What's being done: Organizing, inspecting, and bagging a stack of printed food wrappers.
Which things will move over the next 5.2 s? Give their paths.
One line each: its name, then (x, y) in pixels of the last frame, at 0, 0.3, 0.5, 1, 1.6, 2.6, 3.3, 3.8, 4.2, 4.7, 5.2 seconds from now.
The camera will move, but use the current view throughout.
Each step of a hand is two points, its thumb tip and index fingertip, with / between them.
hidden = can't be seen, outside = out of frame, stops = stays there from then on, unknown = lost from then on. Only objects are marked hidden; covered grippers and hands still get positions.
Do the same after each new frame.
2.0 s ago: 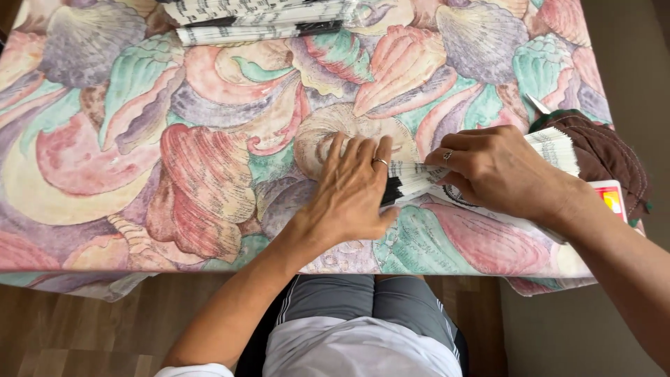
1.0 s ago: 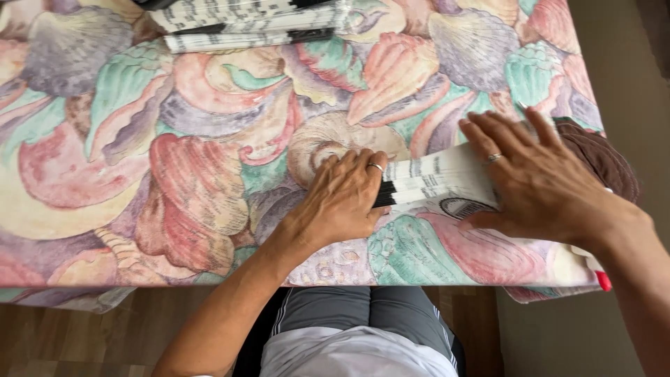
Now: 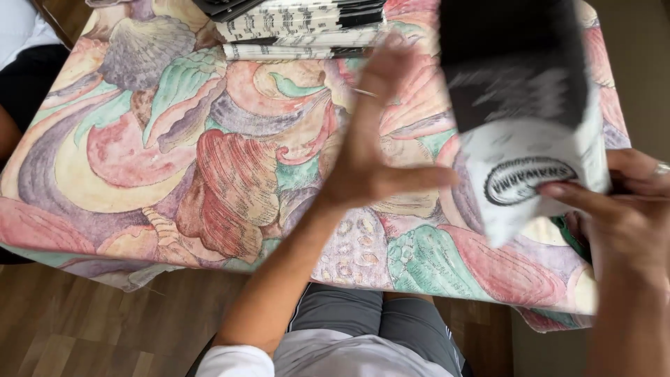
stack of black-and-white shawarma wrappers: (523, 126) (559, 117) (557, 123) (545, 123) (515, 119) (542, 168) (566, 172) (600, 282) (582, 324) (538, 310) (483, 196)
left hand: (447, 179)/(390, 39) (502, 158)/(483, 132) (491, 167)/(473, 150) (471, 170)/(474, 112) (469, 166)/(457, 117) (460, 223)/(462, 185) (450, 259)/(446, 244) (513, 363)/(508, 249) (548, 328)/(533, 296) (502, 277)/(495, 249) (522, 159)/(547, 123)
right hand: (547, 194)/(576, 176) (491, 186)/(513, 168) (470, 193)/(481, 174) (491, 165)/(493, 144) (481, 164)/(475, 151) (592, 149)/(602, 121) (557, 170)/(580, 168) (592, 298)/(636, 297) (601, 355)/(618, 337) (563, 316)/(565, 308) (480, 177)/(527, 188)

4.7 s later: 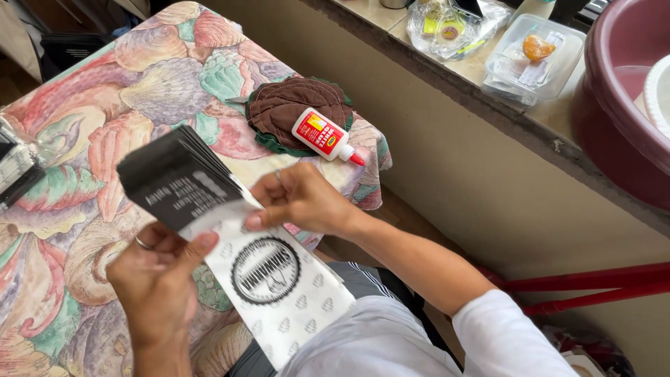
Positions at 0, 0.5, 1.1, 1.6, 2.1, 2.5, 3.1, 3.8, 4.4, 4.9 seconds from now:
stack of black-and-white shawarma wrappers: (236, 236) (213, 187) (212, 189) (210, 181) (207, 176) stops
clear plastic bag: (452, 31) (452, 31) (452, 31) (452, 31) (447, 30) (449, 33) (445, 21) (449, 20) outside outside
left hand: (212, 237)/(192, 225) (191, 142)/(165, 111) (214, 140)/(199, 109) (214, 139)/(178, 100) (160, 81)/(137, 57) (409, 62)/(396, 15) (455, 52)/(421, 8) (470, 41)/(448, 6) (464, 54)/(444, 12) (416, 22)/outside
right hand: (244, 225)/(253, 215) (211, 169)/(235, 149) (220, 246)/(210, 190) (337, 132)/(311, 105) (445, 38)/(442, 28) (449, 35)/(443, 37) (449, 37)/(446, 38) (457, 6)/(460, 6) outside outside

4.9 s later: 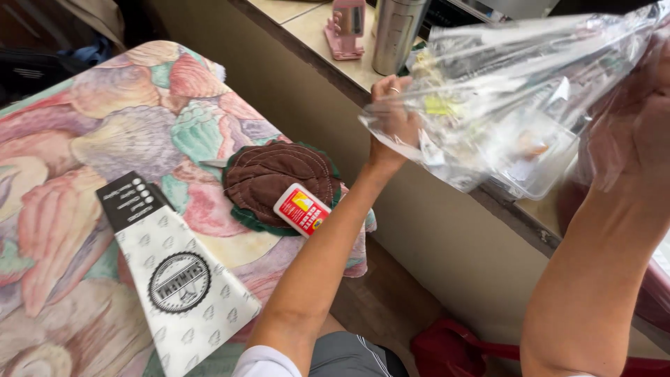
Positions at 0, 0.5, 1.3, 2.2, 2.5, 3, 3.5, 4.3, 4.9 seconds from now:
stack of black-and-white shawarma wrappers: (171, 267) (171, 267) (171, 267) (171, 267) (171, 267) (171, 267) (171, 267) (174, 265) (186, 262)
clear plastic bag: (513, 105) (464, 213) (278, 346) outside outside hidden outside outside outside
left hand: (411, 109)/(408, 81) (331, 220)/(373, 136) outside/(253, 333) outside outside outside outside (113, 301)/(106, 286) (143, 307)/(150, 302)
right hand: (653, 38)/(631, 27) (529, 42)/(540, 63) (247, 204)/(272, 221) (123, 261)/(163, 264) outside/(45, 304) outside outside (158, 253)/(197, 232) (161, 254)/(189, 236)

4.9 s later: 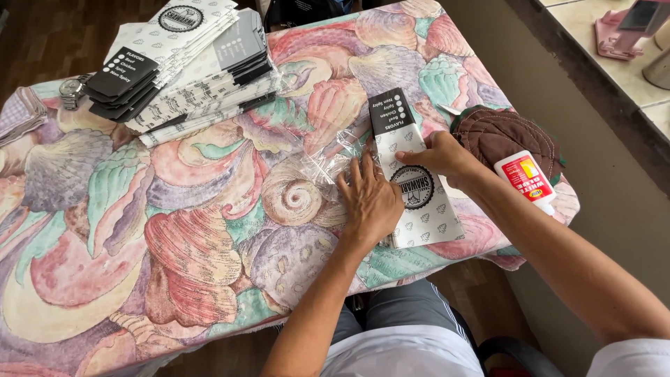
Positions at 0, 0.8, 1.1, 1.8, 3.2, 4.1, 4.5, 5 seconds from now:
stack of black-and-white shawarma wrappers: (410, 173) (397, 130) (399, 127) (424, 130) (431, 193) (423, 159) (479, 152) (447, 163)
clear plastic bag: (330, 159) (330, 159) hidden hidden (354, 160) (338, 179) (341, 122) (350, 103)
left hand: (391, 185)/(383, 187) (387, 162)/(370, 124) (403, 172)/(394, 143) (422, 170)/(400, 154) (370, 217)/(357, 166) (320, 145)/(319, 139) (295, 142)/(314, 107) (370, 175)/(375, 90)
right hand: (399, 157)/(416, 155) (385, 151)/(396, 134) (385, 166)/(407, 111) (416, 161)/(416, 156) (427, 195)/(400, 172) (414, 178)/(417, 151) (459, 171)/(479, 111) (476, 170)/(445, 147)

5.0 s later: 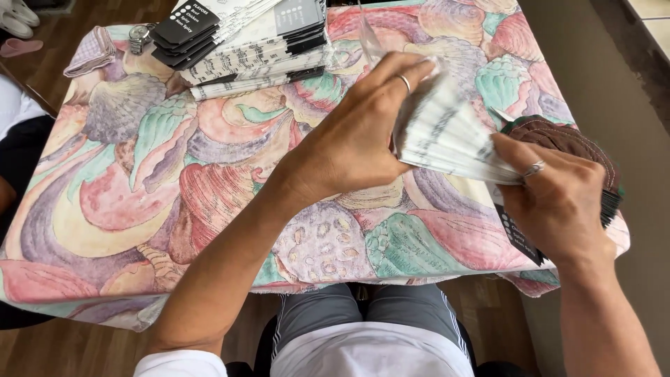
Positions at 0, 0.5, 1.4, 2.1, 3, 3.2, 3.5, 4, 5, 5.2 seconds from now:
stack of black-and-white shawarma wrappers: (492, 162) (439, 186) (459, 151) (437, 167) (490, 130) (459, 136) (457, 137) (491, 146) (469, 143) (471, 142)
clear plastic bag: (403, 79) (401, 86) (473, 84) (418, 78) (529, 67) (487, 80) (484, 83) (510, 121) (480, 130) (480, 123)
left hand: (409, 156)/(433, 66) (470, 157)/(460, 160) (450, 164)/(413, 122) (398, 75)/(374, 64) (487, 169)/(448, 105) (467, 171)/(436, 112) (455, 158)/(423, 114) (475, 171)/(434, 100) (418, 187)/(407, 101) (402, 104)/(419, 87)
right hand: (523, 175)/(495, 144) (470, 170)/(477, 174) (449, 148)/(469, 135) (420, 178)/(439, 156) (421, 151)/(461, 107) (421, 164)/(449, 124) (446, 194)/(460, 157) (487, 196)/(484, 187) (459, 173)/(457, 164) (457, 174)/(458, 165)

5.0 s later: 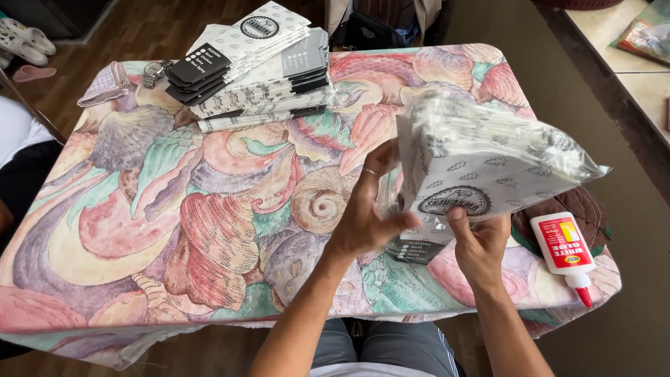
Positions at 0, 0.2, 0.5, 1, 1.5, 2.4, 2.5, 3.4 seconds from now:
stack of black-and-white shawarma wrappers: (466, 183) (467, 182) (467, 183) (466, 171) (471, 180) (392, 205) (390, 219) (376, 227)
clear plastic bag: (476, 173) (476, 166) (482, 167) (477, 156) (481, 165) (371, 189) (365, 208) (372, 217)
left hand: (421, 226)/(409, 145) (406, 150)/(422, 135) (409, 142)/(406, 131) (400, 175)/(401, 147) (460, 227)/(431, 167) (348, 206)/(304, 170) (331, 210)/(266, 166) (310, 184)/(312, 186)
right hand: (457, 210)/(455, 202) (455, 211)/(456, 202) (455, 213)/(452, 206) (458, 202)/(451, 187) (465, 220)/(462, 199) (412, 220)/(423, 202) (409, 230)/(418, 214) (480, 286)/(488, 180)

